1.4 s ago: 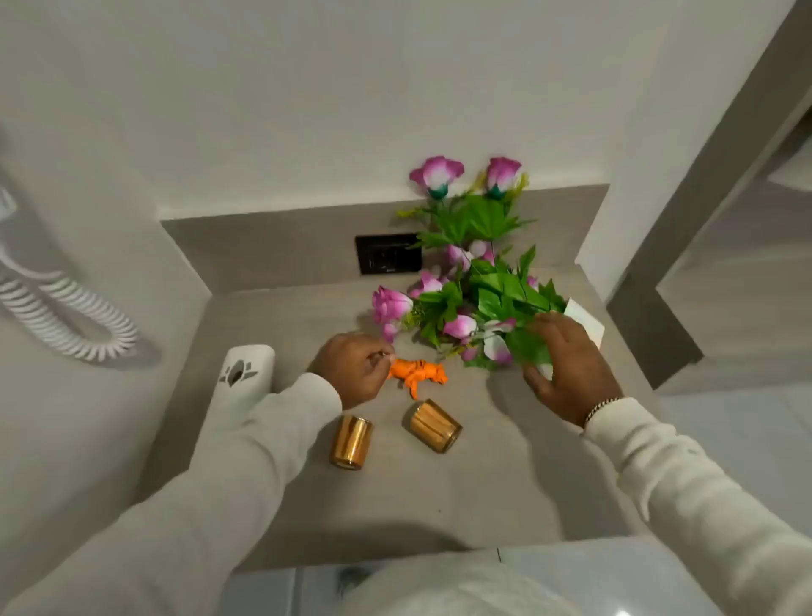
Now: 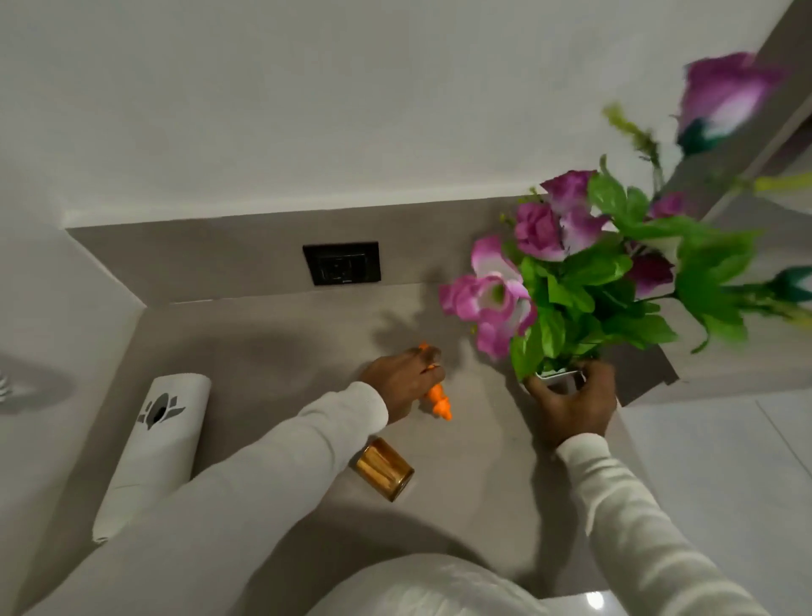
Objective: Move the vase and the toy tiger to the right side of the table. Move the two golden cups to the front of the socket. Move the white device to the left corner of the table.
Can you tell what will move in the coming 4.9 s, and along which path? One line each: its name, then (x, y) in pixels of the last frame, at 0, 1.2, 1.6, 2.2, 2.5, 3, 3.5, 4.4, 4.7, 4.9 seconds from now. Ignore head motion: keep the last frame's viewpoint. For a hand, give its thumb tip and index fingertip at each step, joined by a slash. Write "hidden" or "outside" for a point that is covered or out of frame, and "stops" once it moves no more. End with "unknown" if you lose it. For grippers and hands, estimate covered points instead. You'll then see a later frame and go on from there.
white vase with purple flowers: (577, 311) (535, 274) stops
orange toy tiger: (435, 391) (443, 313) stops
golden candle cup: (292, 492) (292, 492) (295, 477) (318, 418) (317, 388) (326, 292) stops
golden candle cup: (383, 467) (383, 467) (377, 460) (385, 415) (380, 384) (375, 290) stops
white air freshener device: (152, 451) (152, 451) (152, 451) (152, 451) (152, 451) (152, 451) (142, 437) (142, 362) (127, 317) (114, 294)
left hand: (407, 388)/(436, 371) (390, 346)/(375, 336) (309, 503)/(294, 467) (336, 440)/(309, 398) (334, 409)/(311, 377) (339, 311)/(320, 289) (217, 398)/(194, 372) (201, 397)/(135, 392) (189, 350)/(134, 351) (176, 329)/(120, 337)
right hand: (526, 373)/(569, 365) (497, 358)/(536, 337) (359, 494)/(375, 447) (355, 439)/(390, 395) (358, 406)/(382, 373) (360, 307)/(383, 284) (270, 432)/(297, 377) (263, 414)/(288, 362) stops

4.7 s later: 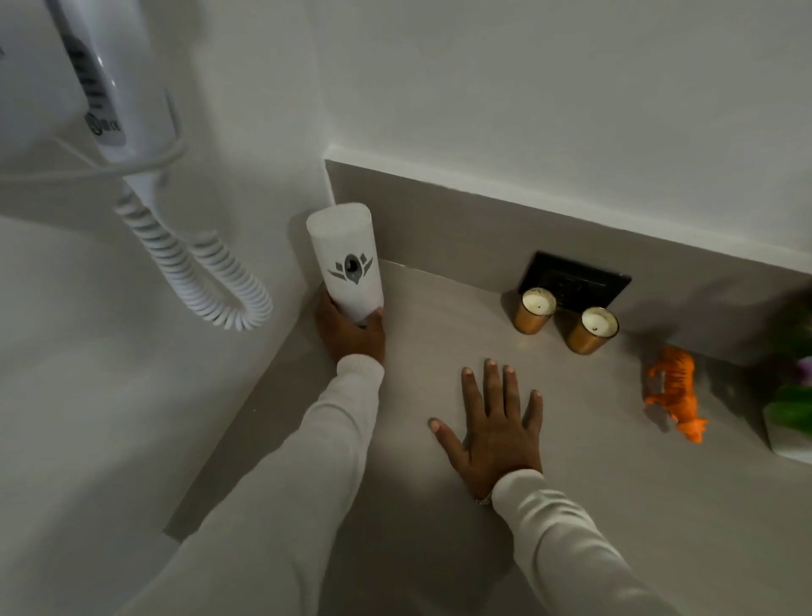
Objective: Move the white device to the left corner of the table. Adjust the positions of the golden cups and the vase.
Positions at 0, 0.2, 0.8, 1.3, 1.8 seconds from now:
white air freshener device: (348, 264) (341, 236) (341, 225) stops
left hand: (381, 313)/(335, 295) (372, 286)/(324, 275) (394, 323)/(372, 302) (545, 346)/(517, 312) (546, 326)/(525, 301)
right hand: (439, 418)/(470, 368) (438, 418)/(470, 367) (440, 416)/(471, 366) (567, 360)/(610, 345) (570, 337)/(609, 325)

